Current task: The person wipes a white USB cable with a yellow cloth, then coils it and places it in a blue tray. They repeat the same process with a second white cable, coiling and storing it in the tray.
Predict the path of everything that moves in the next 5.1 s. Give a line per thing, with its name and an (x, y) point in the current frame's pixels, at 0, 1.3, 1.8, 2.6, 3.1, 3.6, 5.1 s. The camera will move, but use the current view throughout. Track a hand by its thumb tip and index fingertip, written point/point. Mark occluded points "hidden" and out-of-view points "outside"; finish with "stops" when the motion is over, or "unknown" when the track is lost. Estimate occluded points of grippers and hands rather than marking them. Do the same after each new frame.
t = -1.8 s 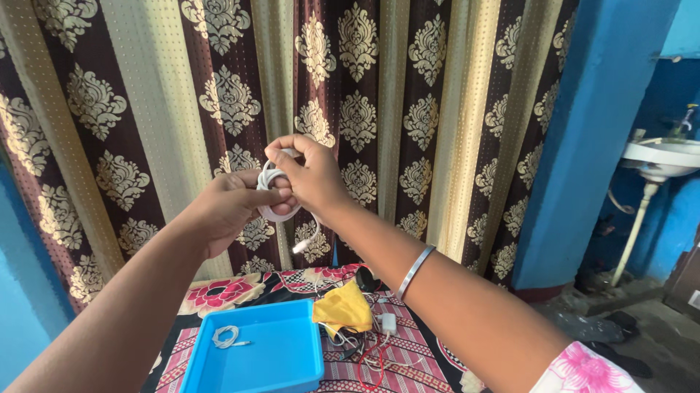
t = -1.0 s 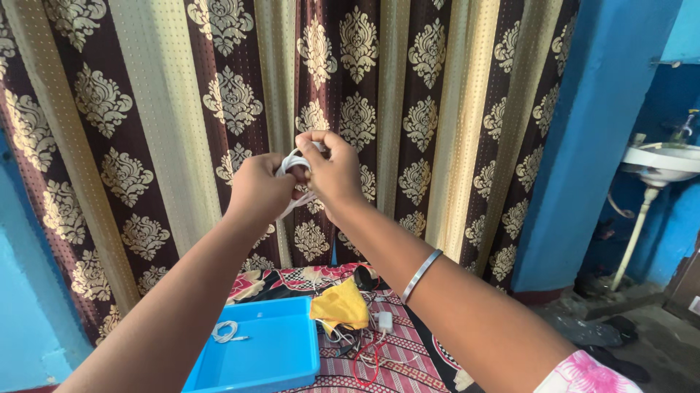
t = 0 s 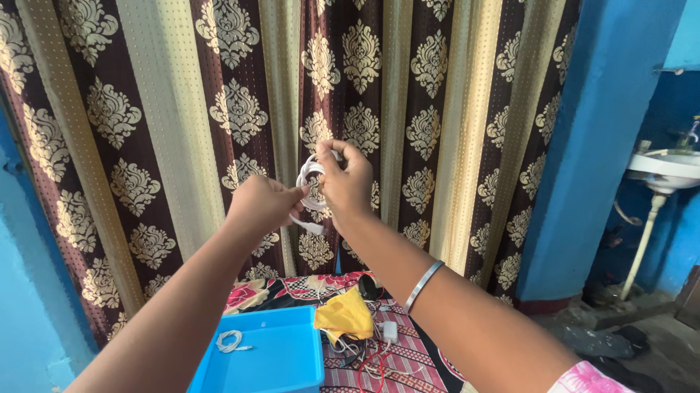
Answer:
white USB cable: (312, 188) (315, 181) (295, 195) (291, 199) (296, 196) (301, 197) (303, 214)
left hand: (306, 191)/(296, 212) (318, 190)/(316, 196) (300, 202)/(295, 204) (288, 203)/(291, 209) (297, 190)/(297, 205) (303, 200)/(307, 222) (296, 206)/(293, 213)
right hand: (319, 146)/(318, 147) (336, 145)/(333, 150) (297, 168)/(294, 164) (301, 163)/(298, 157) (304, 162)/(302, 155) (311, 163)/(306, 157) (297, 189)/(296, 190)

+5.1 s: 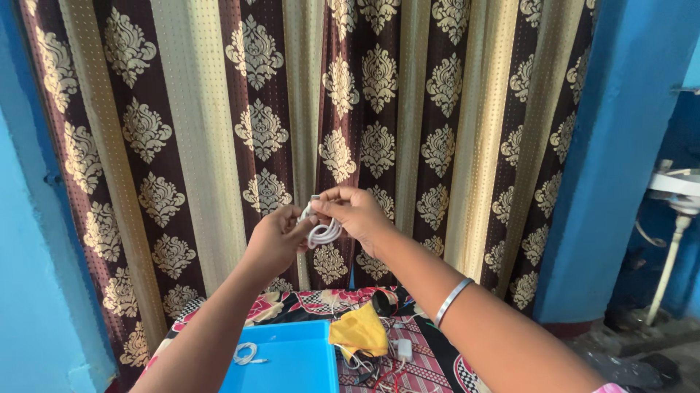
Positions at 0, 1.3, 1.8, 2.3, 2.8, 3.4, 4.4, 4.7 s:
white USB cable: (320, 226) (303, 226) (300, 228) (308, 234) (317, 226) (329, 226) (314, 234) (322, 232)
left hand: (314, 218)/(311, 225) (292, 217)/(281, 233) (290, 226)/(280, 234) (302, 230)/(292, 238) (307, 217)/(302, 227) (322, 219)/(319, 221) (306, 228)/(304, 216) (312, 226)/(311, 215)
right hand: (316, 202)/(314, 203) (318, 249)/(303, 220) (325, 209)/(314, 213) (320, 217)/(309, 223) (318, 224)/(326, 203) (330, 215)/(332, 212) (353, 212)/(348, 222) (336, 224)/(331, 226)

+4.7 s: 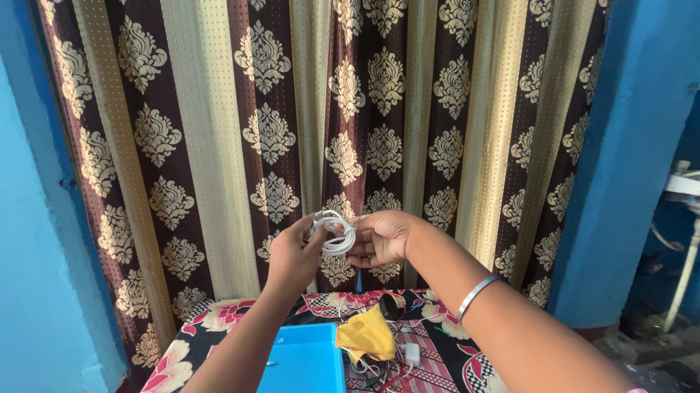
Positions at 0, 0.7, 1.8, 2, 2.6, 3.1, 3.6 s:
left hand: (324, 228)/(323, 216) (318, 223)/(313, 207) (324, 234)/(323, 214) (321, 232)/(322, 216) (315, 233)/(311, 225) (315, 223)/(308, 221) (313, 221)/(319, 222)
right hand: (347, 226)/(342, 227) (341, 211)/(329, 213) (336, 225)/(343, 232) (336, 221)/(346, 232) (325, 224)/(325, 221) (345, 211)/(339, 213) (335, 230)/(332, 222)

